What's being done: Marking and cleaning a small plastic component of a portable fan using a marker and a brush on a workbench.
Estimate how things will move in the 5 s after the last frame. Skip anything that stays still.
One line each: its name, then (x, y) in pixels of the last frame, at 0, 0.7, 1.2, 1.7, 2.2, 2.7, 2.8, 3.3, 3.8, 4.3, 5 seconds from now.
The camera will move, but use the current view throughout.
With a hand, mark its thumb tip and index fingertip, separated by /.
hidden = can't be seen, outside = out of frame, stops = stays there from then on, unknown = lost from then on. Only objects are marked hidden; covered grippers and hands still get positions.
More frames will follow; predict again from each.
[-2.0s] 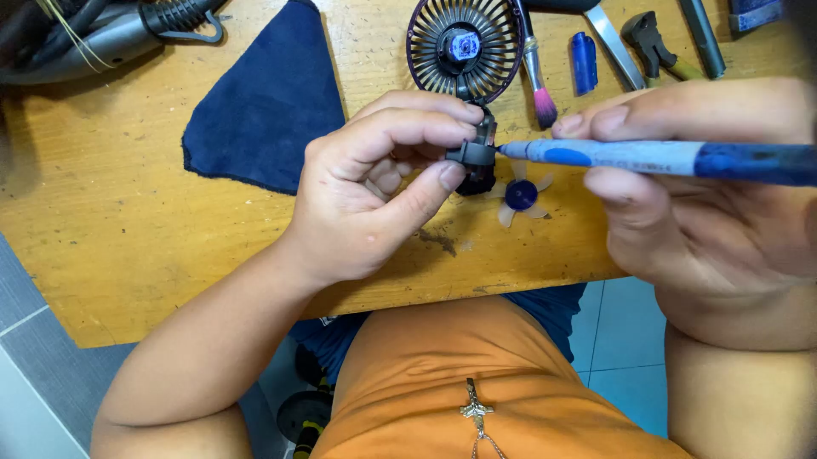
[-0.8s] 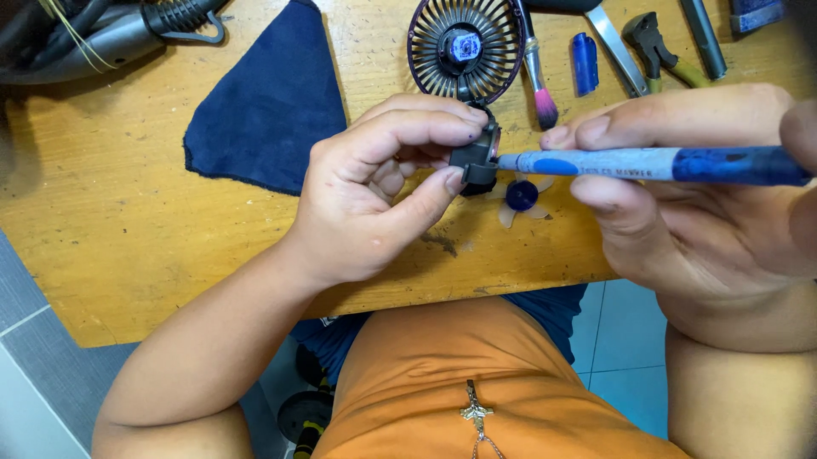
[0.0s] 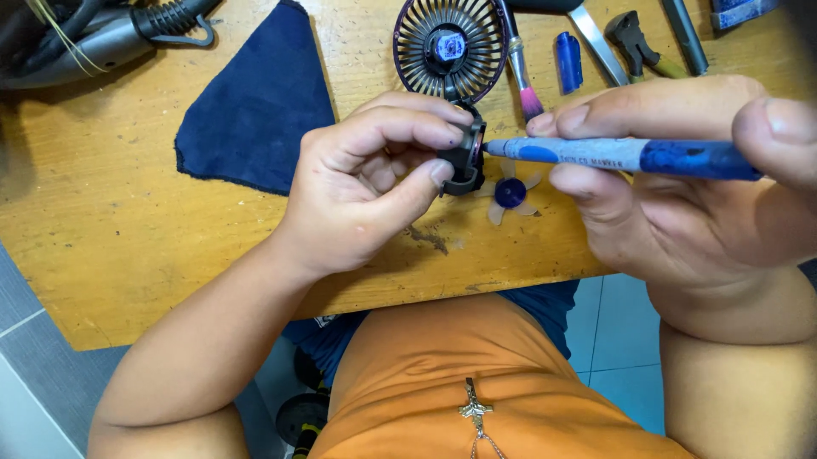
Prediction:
blue and grey marker pen: (620, 154) (644, 157) (617, 161) (611, 163) (614, 160) (616, 160) (620, 161) (620, 160) (627, 159) (621, 161) (670, 171)
small black plastic fan cap with purple rim: (462, 156) (463, 152) (461, 154) (460, 152) (457, 155) (458, 154) (458, 154) (459, 157) (460, 157) (458, 155) (449, 146)
left hand: (446, 167)/(453, 141) (444, 165)/(451, 136) (441, 162)/(447, 135) (439, 162)/(446, 135) (441, 165)/(449, 138) (441, 165)/(452, 138) (441, 166)/(452, 139) (442, 165)/(451, 142) (443, 166)/(451, 143) (441, 165)/(449, 142) (411, 147)/(438, 121)
right hand: (567, 157)/(652, 89) (590, 152)/(606, 124) (564, 167)/(696, 98) (564, 164)/(689, 118) (579, 159)/(767, 122) (576, 162)/(768, 133) (575, 161)/(721, 113) (568, 170)/(776, 119) (580, 164)/(727, 87) (573, 174)/(767, 120) (766, 220)/(742, 163)

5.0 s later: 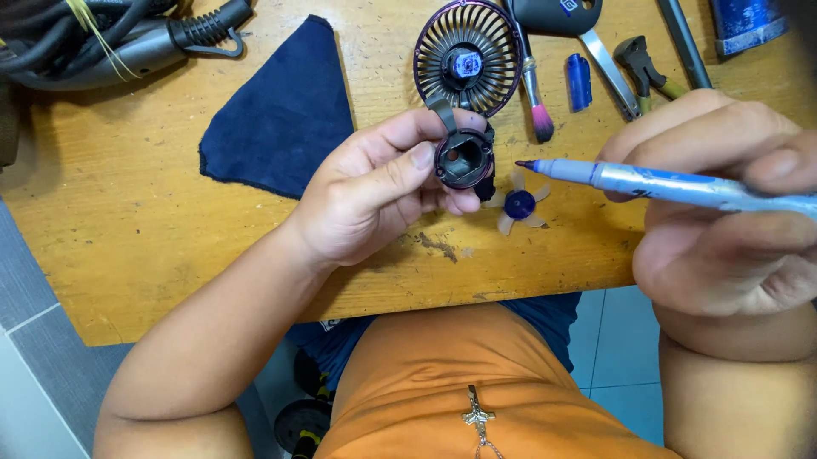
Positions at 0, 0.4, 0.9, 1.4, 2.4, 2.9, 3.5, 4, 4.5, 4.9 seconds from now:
blue and grey marker pen: (677, 187) (626, 225) (602, 236) (598, 238) (602, 244) (586, 247) (582, 247) (593, 251) (608, 248) (622, 239)
small black plastic fan cap with purple rim: (463, 158) (463, 165) (469, 173) (468, 176) (467, 176) (471, 166) (473, 164) (474, 171) stops
left hand: (428, 158)/(453, 134) (432, 157)/(457, 140) (434, 164)/(468, 143) (436, 161)/(481, 142) (436, 161)/(478, 144) (434, 154)/(473, 138) (436, 155)/(472, 140) (438, 159)/(474, 145) (442, 159)/(478, 145) (442, 162)/(480, 141)
right hand: (765, 236)/(743, 182) (574, 239)/(603, 195) (553, 251)/(568, 208) (554, 251)/(568, 212) (558, 256)/(568, 214) (544, 262)/(561, 219) (541, 263)/(557, 223) (550, 268)/(562, 224) (564, 250)/(566, 214) (577, 251)/(572, 212)

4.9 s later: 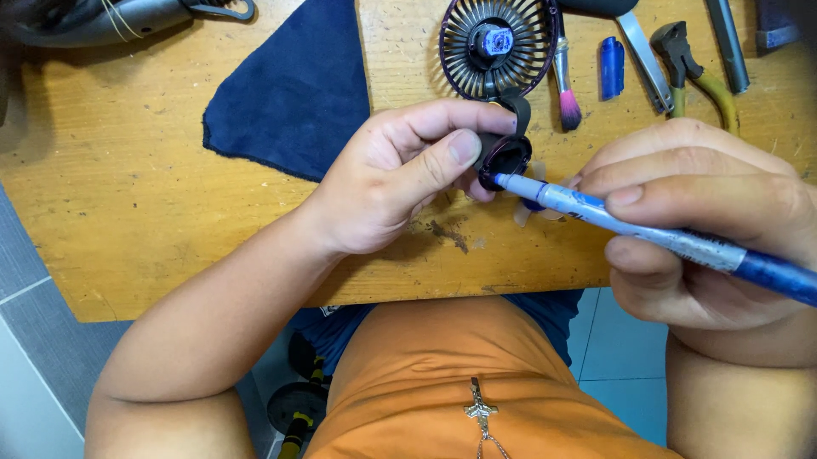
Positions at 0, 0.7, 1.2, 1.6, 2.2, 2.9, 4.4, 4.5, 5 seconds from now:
blue and grey marker pen: (666, 237) (665, 244) (671, 244) (674, 243) (673, 242) (666, 244) (701, 243) (698, 241) (694, 243)
left hand: (470, 145)/(508, 125) (472, 147)/(508, 124) (471, 146)/(509, 123) (473, 148)/(508, 122) (474, 147)/(505, 122) (474, 142)/(508, 117) (453, 153)/(495, 127) stops
right hand: (615, 248)/(610, 206) (617, 258)/(619, 209) (620, 256)/(624, 206) (626, 247)/(629, 204) (623, 249)/(627, 206) (610, 234)/(628, 207) (652, 234)/(678, 213) (653, 239)/(674, 210) (645, 226)/(669, 210)

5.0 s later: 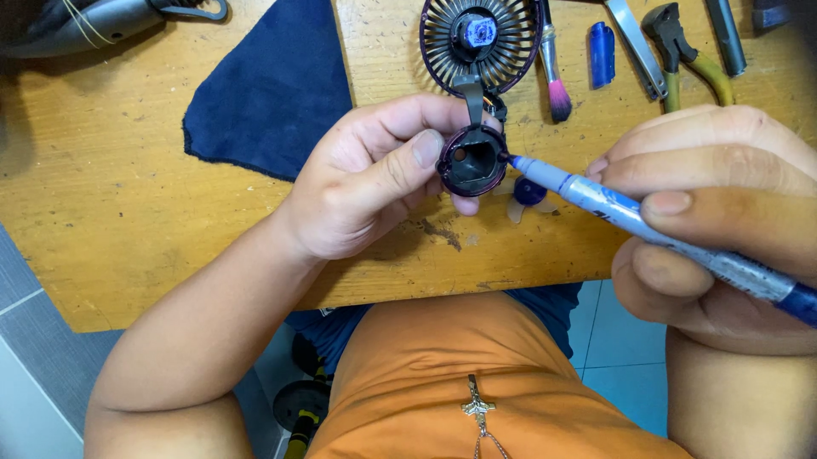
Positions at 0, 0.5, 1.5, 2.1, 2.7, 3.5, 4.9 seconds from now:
blue and grey marker pen: (682, 240) (683, 247) (696, 239) (693, 231) (690, 231) (696, 228) (691, 242)
small black plastic fan cap with purple rim: (472, 159) (475, 165) (476, 170) stops
left hand: (434, 150)/(481, 122) (438, 153)/(487, 128) (440, 151)/(485, 128) (443, 150)/(491, 135) (446, 152)/(493, 140) (447, 149)/(494, 136) (446, 151)/(491, 133)
right hand: (631, 223)/(655, 207) (641, 245)/(652, 220) (663, 246)/(662, 221) (669, 245)/(659, 203) (665, 249)/(656, 205) (698, 255)/(672, 201) (658, 228)/(660, 219)

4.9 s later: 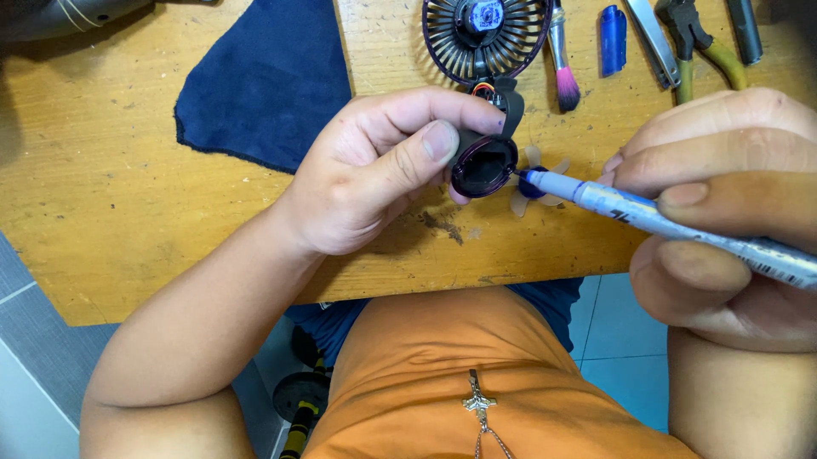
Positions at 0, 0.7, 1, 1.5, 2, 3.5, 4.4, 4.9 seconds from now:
blue and grey marker pen: (710, 238) (707, 255) (691, 252) (675, 254) (676, 253) (676, 242) (685, 237) (714, 247)
right hand: (674, 223)/(676, 214) (678, 274)/(692, 230) (650, 276)/(665, 228) (634, 281)/(658, 227) (632, 284)/(660, 222) (630, 263)/(645, 208) (642, 249)/(663, 202) (660, 260)/(678, 213)

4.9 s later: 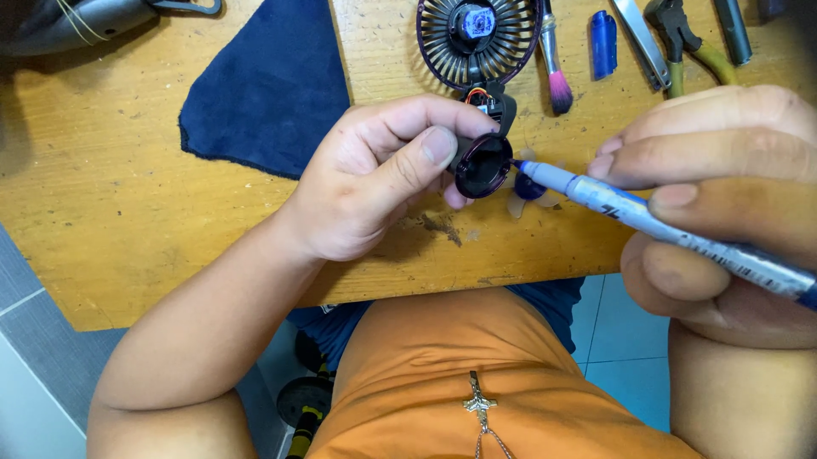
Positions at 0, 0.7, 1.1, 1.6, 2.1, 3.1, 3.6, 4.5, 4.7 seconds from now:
blue and grey marker pen: (700, 244) (680, 246) (679, 241) (671, 240) (663, 249) (654, 254) (652, 255) (666, 245) (658, 245)
small black plastic fan cap with purple rim: (483, 164) (483, 167) (483, 166) (480, 165) (480, 165) (472, 163) (473, 165) (469, 149) (470, 150)
left hand: (444, 144)/(489, 130) (447, 143)/(492, 133) (447, 143)/(491, 135) (444, 140)/(489, 133) (445, 140)/(487, 134) (443, 128)/(471, 127) (444, 143)/(478, 134) (436, 129)/(479, 114) (436, 130)/(479, 113)
right hand: (649, 257)/(665, 211) (636, 206)/(642, 211) (630, 231)/(652, 206) (637, 193)/(648, 213) (615, 281)/(636, 218) (599, 262)/(617, 231) (593, 273)/(617, 210) (623, 258)/(642, 209) (613, 270)/(630, 212)

